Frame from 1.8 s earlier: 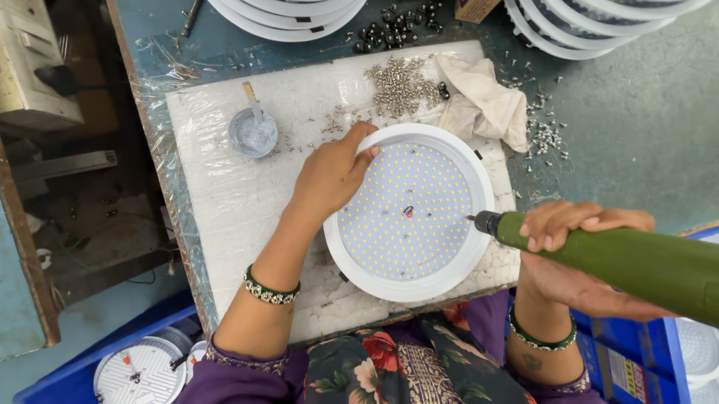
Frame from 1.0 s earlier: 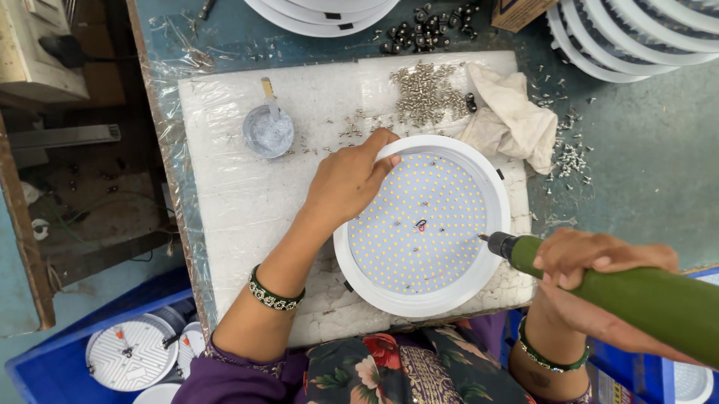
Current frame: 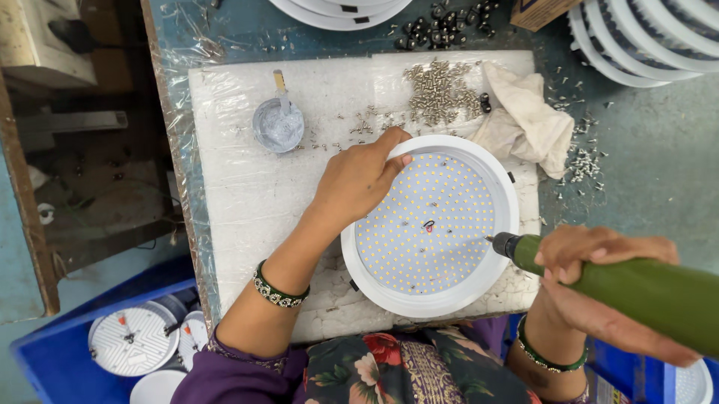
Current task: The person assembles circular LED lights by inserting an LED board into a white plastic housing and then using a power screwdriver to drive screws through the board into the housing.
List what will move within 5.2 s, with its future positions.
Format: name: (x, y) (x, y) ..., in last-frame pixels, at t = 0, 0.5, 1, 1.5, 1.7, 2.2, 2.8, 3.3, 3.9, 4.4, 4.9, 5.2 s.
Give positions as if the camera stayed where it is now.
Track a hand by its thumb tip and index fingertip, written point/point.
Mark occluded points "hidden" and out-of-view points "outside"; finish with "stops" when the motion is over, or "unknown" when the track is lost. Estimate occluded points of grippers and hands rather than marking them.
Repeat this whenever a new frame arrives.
green power screwdriver: (627, 287) (626, 279) (616, 288) (604, 283) (608, 293) (613, 294) (612, 289) (612, 301) (609, 179) (574, 158) (576, 163) (574, 165)
right hand: (704, 369)/(603, 261) outside/(609, 257) (567, 288)/(614, 269) (671, 337)/(610, 275) (699, 371)/(608, 277) outside/(615, 282) (718, 379)/(611, 280) (661, 330)/(623, 281) outside/(599, 163) (687, 226)/(568, 140) (674, 231)/(568, 141) (657, 219)/(551, 138)

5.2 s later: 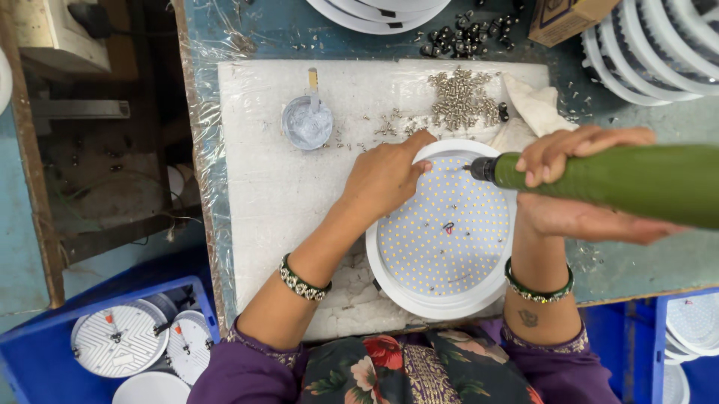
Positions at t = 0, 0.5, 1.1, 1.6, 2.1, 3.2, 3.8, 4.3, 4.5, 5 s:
green power screwdriver: (609, 180) (618, 258) (605, 247) (594, 248) (579, 239) (605, 303) (592, 298) (597, 288) (578, 293) (545, 269)
right hand: (689, 234)/(586, 153) (701, 338)/(593, 231) (695, 329)/(590, 225) (700, 329)/(595, 226) (666, 309)/(567, 211) (707, 397)/(614, 280) (677, 388)/(592, 274) (691, 380)/(598, 266) (691, 391)/(580, 271) (648, 362)/(557, 243)

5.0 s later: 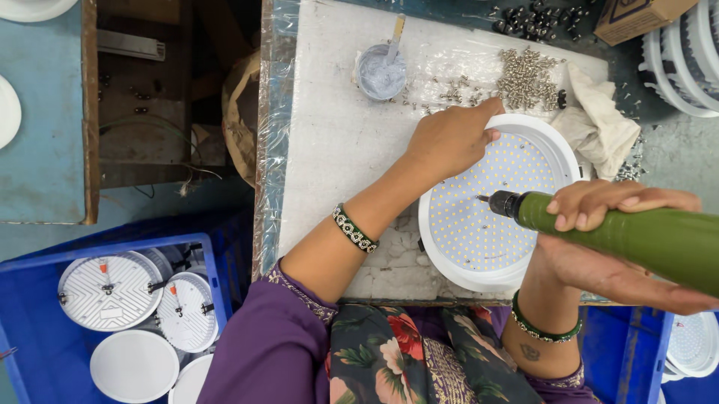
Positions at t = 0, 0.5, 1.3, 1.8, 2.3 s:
green power screwdriver: (616, 233) (606, 240) (628, 290) (621, 285) (606, 295)
right hand: outside/(631, 210) (687, 307)/(610, 213) outside/(636, 276) outside/(631, 261) (616, 336)/(597, 267)

